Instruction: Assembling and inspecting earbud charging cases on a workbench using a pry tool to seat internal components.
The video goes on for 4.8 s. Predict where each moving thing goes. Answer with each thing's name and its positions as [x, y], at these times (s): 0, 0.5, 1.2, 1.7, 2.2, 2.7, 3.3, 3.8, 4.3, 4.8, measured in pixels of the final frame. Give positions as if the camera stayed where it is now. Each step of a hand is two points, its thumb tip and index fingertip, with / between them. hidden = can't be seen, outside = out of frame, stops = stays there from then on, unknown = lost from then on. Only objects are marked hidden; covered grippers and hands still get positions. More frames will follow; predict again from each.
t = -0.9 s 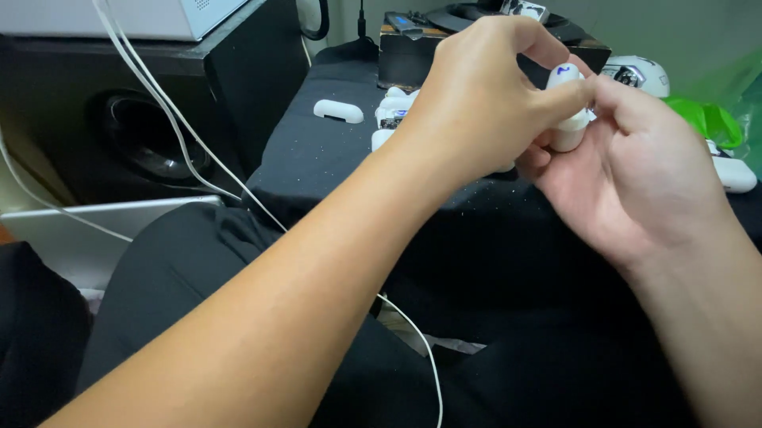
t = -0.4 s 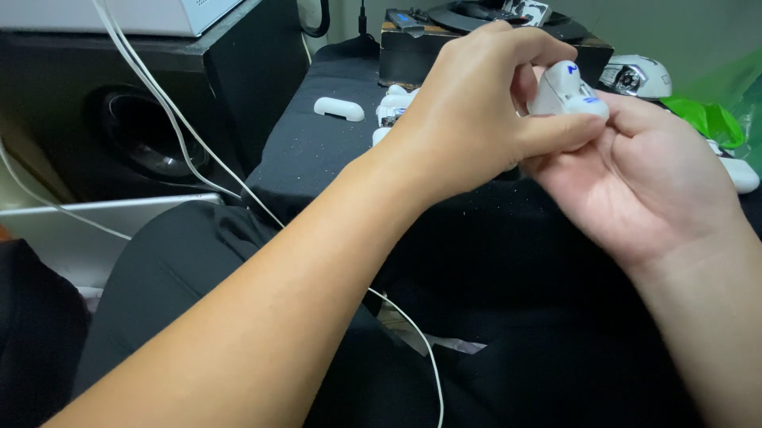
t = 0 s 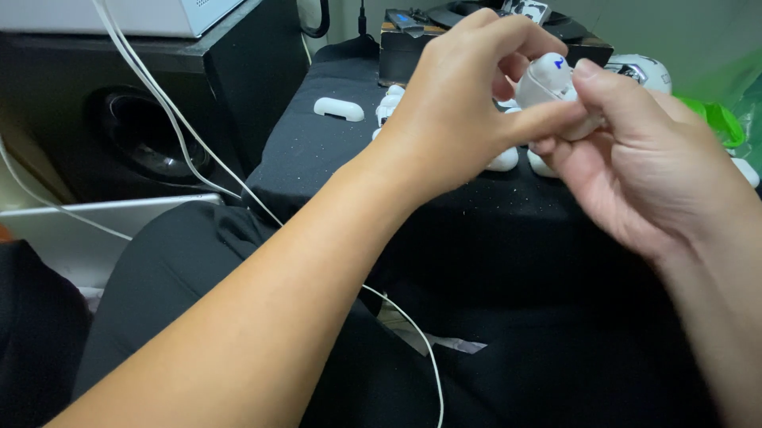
white charging case body with blue-marked earbuds: [556, 96] [573, 98] [579, 90] [582, 78] [587, 66] [583, 69] [582, 70] [580, 64] [551, 81] [552, 87]
white charging case lid: [338, 108] [338, 108] [338, 108] [342, 111] [345, 113] outside [379, 5] [424, 9] [528, 33] [538, 55]
left hand: [578, 114]/[562, 60] [570, 84]/[553, 75] [578, 75]/[561, 68] [424, 35]/[447, 30] [347, 118]/[341, 111] [392, 10]/outside outside [455, 19]/[452, 32] [538, 44]/[533, 50] [553, 67]/[541, 77]
right hand: [575, 67]/[548, 79] [594, 45]/[534, 54] [589, 61]/[581, 51] [589, 61]/[558, 62] [604, 53]/[579, 44] [604, 54]/[576, 44] [602, 57]/[578, 51] [592, 59]/[587, 40] [558, 74]/[537, 55] [546, 80]/[524, 56]

